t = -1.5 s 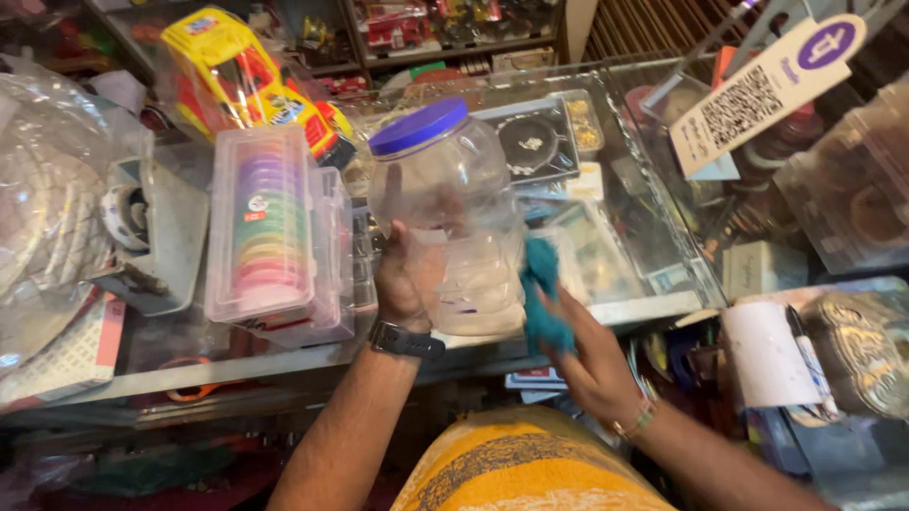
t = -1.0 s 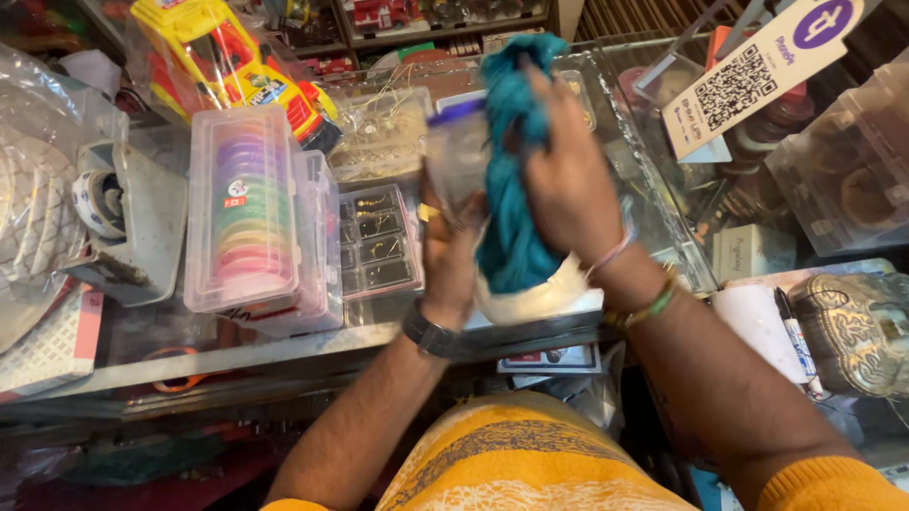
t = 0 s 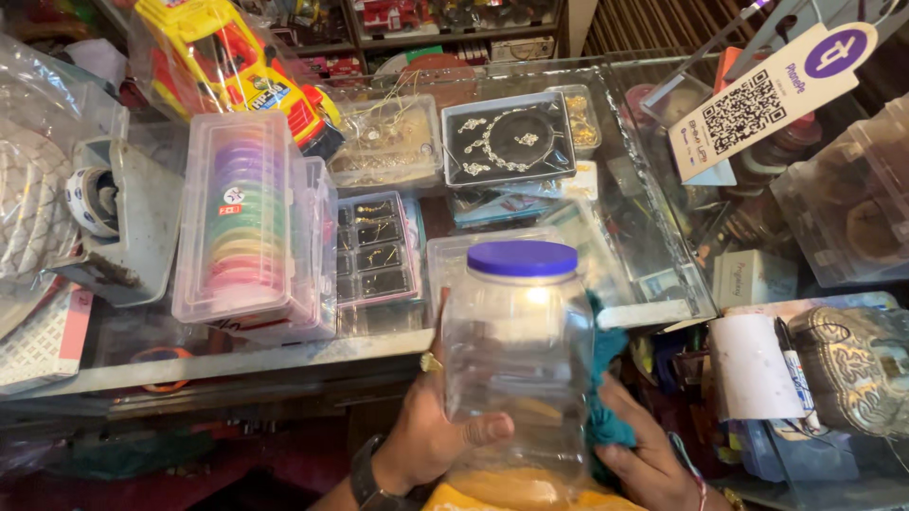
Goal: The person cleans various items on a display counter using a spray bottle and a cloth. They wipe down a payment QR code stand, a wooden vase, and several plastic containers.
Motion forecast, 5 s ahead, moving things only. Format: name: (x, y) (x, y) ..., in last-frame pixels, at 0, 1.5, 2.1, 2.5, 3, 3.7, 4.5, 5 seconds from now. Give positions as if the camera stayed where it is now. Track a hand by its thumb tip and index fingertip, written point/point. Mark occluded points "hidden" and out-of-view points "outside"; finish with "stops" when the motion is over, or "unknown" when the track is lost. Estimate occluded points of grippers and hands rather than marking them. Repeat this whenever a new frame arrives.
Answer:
clear plastic jar with purple lid: (518, 372) (538, 321) (500, 236) (577, 122) (672, 85) (634, 99) stops
teal cleaning cloth: (608, 390) (536, 167) (562, 366) (591, 365) (677, 370) (539, 288) (480, 208) (447, 256)
clear box of rainbow bangles: (237, 216) (237, 216) (237, 216) (237, 216) (237, 216) (249, 214) (538, 251) (541, 247)
left hand: (509, 430)/(454, 299) (517, 339)/(463, 250) (485, 302)/(456, 227) (578, 196)/(492, 106) (660, 152)/(608, 54) (314, 281)/(156, 283) (490, 338)/(413, 245) (482, 331)/(407, 246)
right hand: (601, 441)/(588, 378) (565, 230)/(547, 207) (605, 304)/(558, 292) (652, 327)/(589, 317) (744, 347)/(683, 324) (594, 240)/(523, 241) (474, 308)/(471, 255) (437, 301)/(447, 241)

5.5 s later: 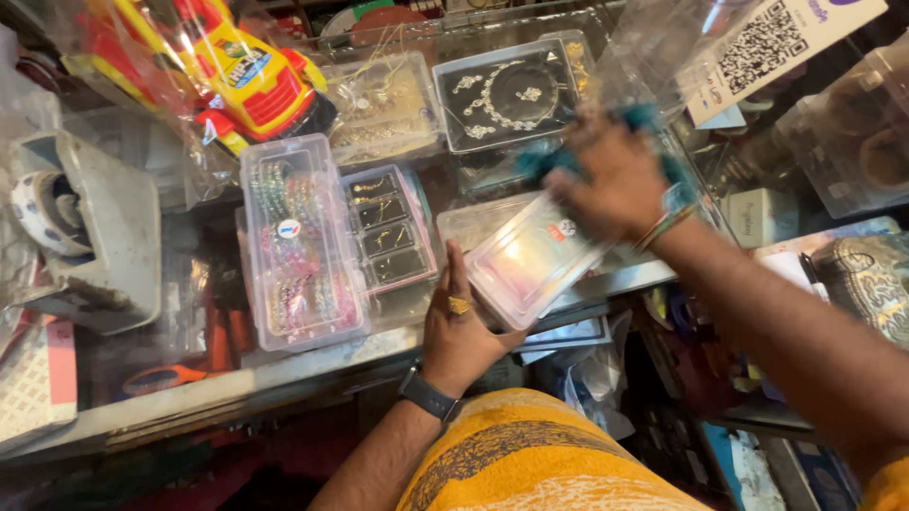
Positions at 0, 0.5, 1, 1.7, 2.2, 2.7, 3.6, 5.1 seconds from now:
teal cleaning cloth: (596, 153) (590, 141) (499, 212) (616, 153) (629, 155) (658, 130) (680, 184) (697, 37)
clear box of rainbow bangles: (551, 248) (556, 245) (580, 229) (548, 245) (553, 235) (545, 228) (563, 212) (589, 177)
left hand: (531, 326)/(445, 240) (528, 325)/(452, 239) (533, 321)/(454, 239) (524, 323)/(457, 242) (526, 317)/(484, 241) (513, 309)/(464, 264) (552, 319)/(484, 261) (585, 317)/(527, 274)
right hand: (534, 199)/(539, 139) (609, 168)/(604, 151) (541, 230)/(543, 204) (599, 186)/(605, 177) (635, 174)/(648, 161) (637, 194)/(630, 137) (651, 227)/(662, 172) (673, 93)/(620, 110)

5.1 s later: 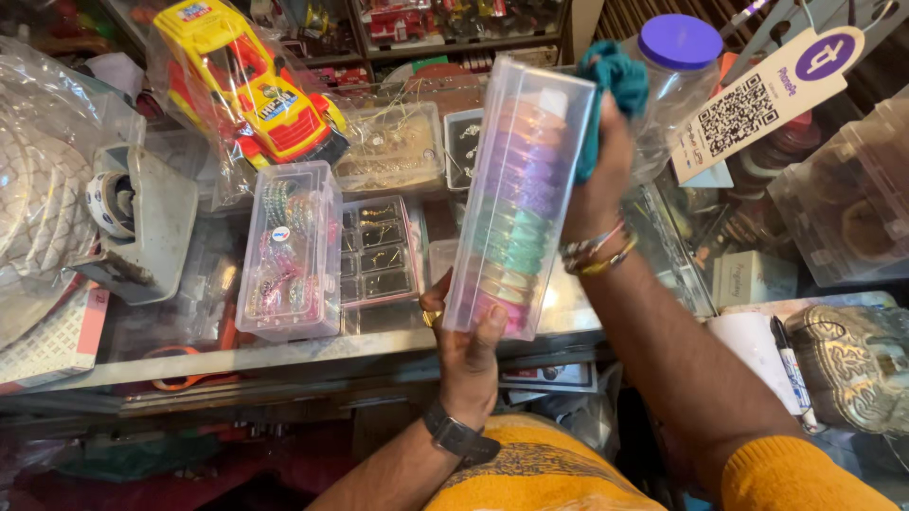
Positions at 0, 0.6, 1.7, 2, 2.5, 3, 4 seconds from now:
teal cleaning cloth: (614, 88) (525, 181) (589, 173) (528, 283) (505, 307) (526, 320) (594, 369)
clear box of rainbow bangles: (520, 199) (453, 198) (503, 238) (496, 225) (477, 218) (474, 212) (748, 195)
left hand: (488, 314)/(456, 277) (465, 308)/(432, 281) (505, 281)/(462, 198) (485, 272)/(449, 218) (476, 252)/(438, 206) (463, 243)/(465, 209) (677, 247)/(716, 166)
right hand: (591, 132)/(558, 146) (536, 192)/(508, 181) (566, 234)/(578, 174) (533, 313)/(513, 255) (520, 327)/(508, 274) (532, 292)/(525, 270) (605, 354)/(580, 348)

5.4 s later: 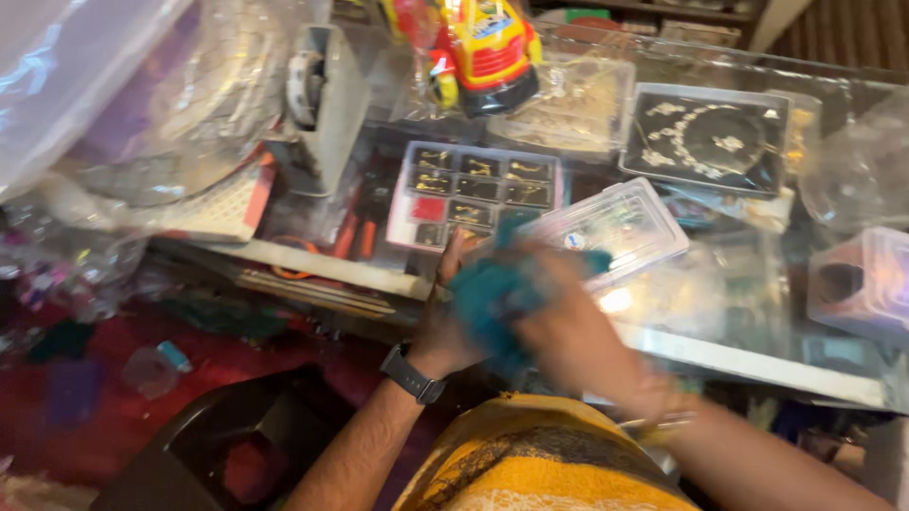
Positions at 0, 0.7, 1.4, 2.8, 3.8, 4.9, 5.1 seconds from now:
teal cleaning cloth: (500, 291) (592, 204) (743, 223) (841, 138) outside (845, 261) (742, 377)
clear box of glittery bangles: (589, 244) (559, 271) (591, 264) (656, 236) (700, 273) (664, 265) (738, 236)
left hand: (499, 310)/(445, 230) (528, 323)/(454, 220) (549, 336)/(521, 245) (616, 305)/(647, 295) (631, 341)/(669, 323) (672, 335)/(644, 286) (757, 328)/(720, 259)
right hand: (545, 312)/(515, 267) (565, 253)/(568, 217) (766, 219)/(775, 197) (810, 198)/(822, 151) outside/(886, 197) (856, 289)/(899, 261) (776, 414)/(785, 380)

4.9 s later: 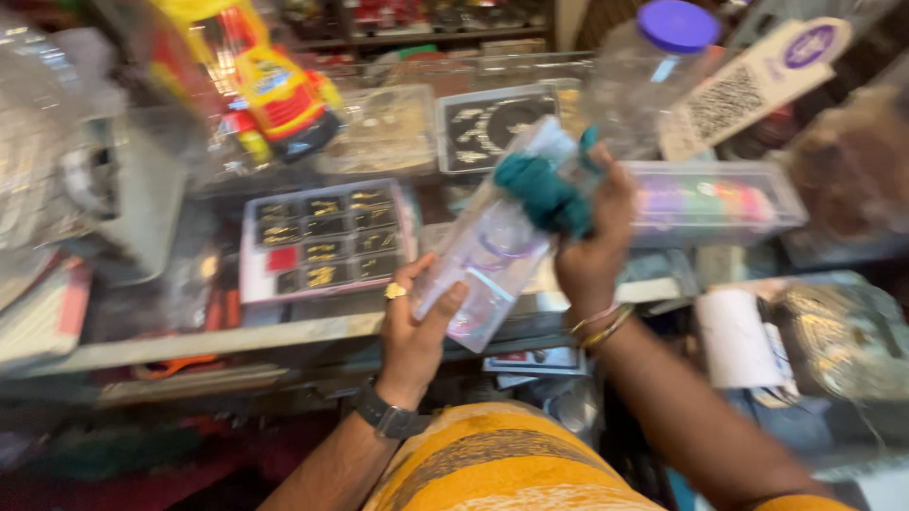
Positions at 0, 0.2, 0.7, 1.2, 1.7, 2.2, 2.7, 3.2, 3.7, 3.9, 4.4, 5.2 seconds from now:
teal cleaning cloth: (550, 187) (524, 304) (724, 315) (707, 293) (603, 278) (472, 224) (335, 252) (385, 269) (400, 268) (401, 274) (389, 268) (311, 196)
clear box of glittery bangles: (494, 238) (545, 192) (741, 158) (709, 162) stops
left hand: (460, 292)/(439, 260) (516, 261)/(479, 218) (712, 200)/(711, 111) (652, 215)/(635, 114) (495, 184)/(459, 129) (319, 240)/(310, 224) (338, 239)/(340, 221) (396, 269)/(387, 242) (404, 277)/(401, 253) (404, 279)/(405, 258) (402, 281)/(387, 245) (63, 328)/outside
right hand: (566, 205)/(577, 175) (558, 323)/(551, 294) (736, 316)/(732, 297) (721, 297)/(714, 280) (613, 285)/(600, 263) (486, 224)/(482, 199) (396, 107)/(377, 143) outside (404, 29)/(412, 22) (424, 4)/(422, 3) outside (313, 159)/(294, 161)

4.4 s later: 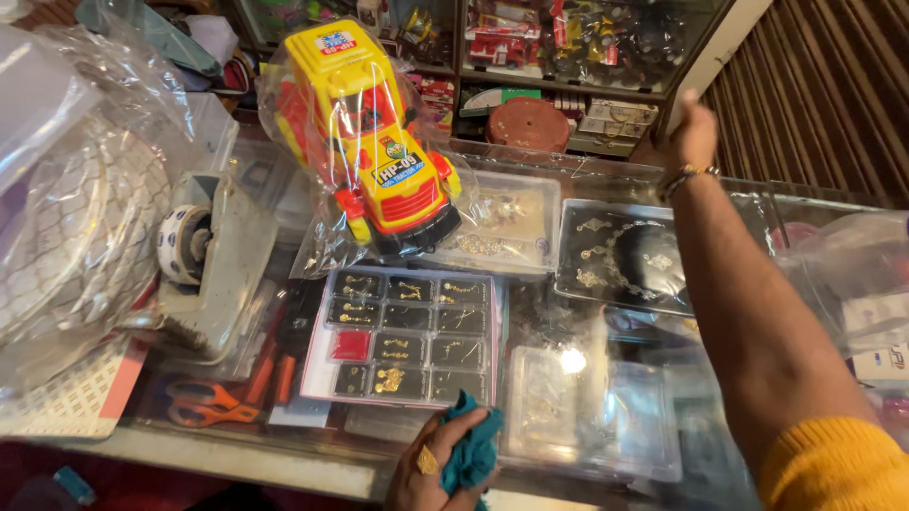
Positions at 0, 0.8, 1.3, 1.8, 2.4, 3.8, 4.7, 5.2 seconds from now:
teal cleaning cloth: (472, 443) (413, 364) (403, 487) outside outside (589, 383) outside outside
large flat plastic-wrapped clear container: (36, 114) (36, 114) outside outside (513, 485) (463, 468) (403, 408) (389, 421)
left hand: (483, 464)/(476, 410) outside outside outside outside outside outside/(282, 508) outside/(276, 503)
right hand: (683, 91)/(667, 102) (433, 330)/(407, 316) (429, 492)/(406, 435) outside outside (600, 431)/(595, 418) outside outside

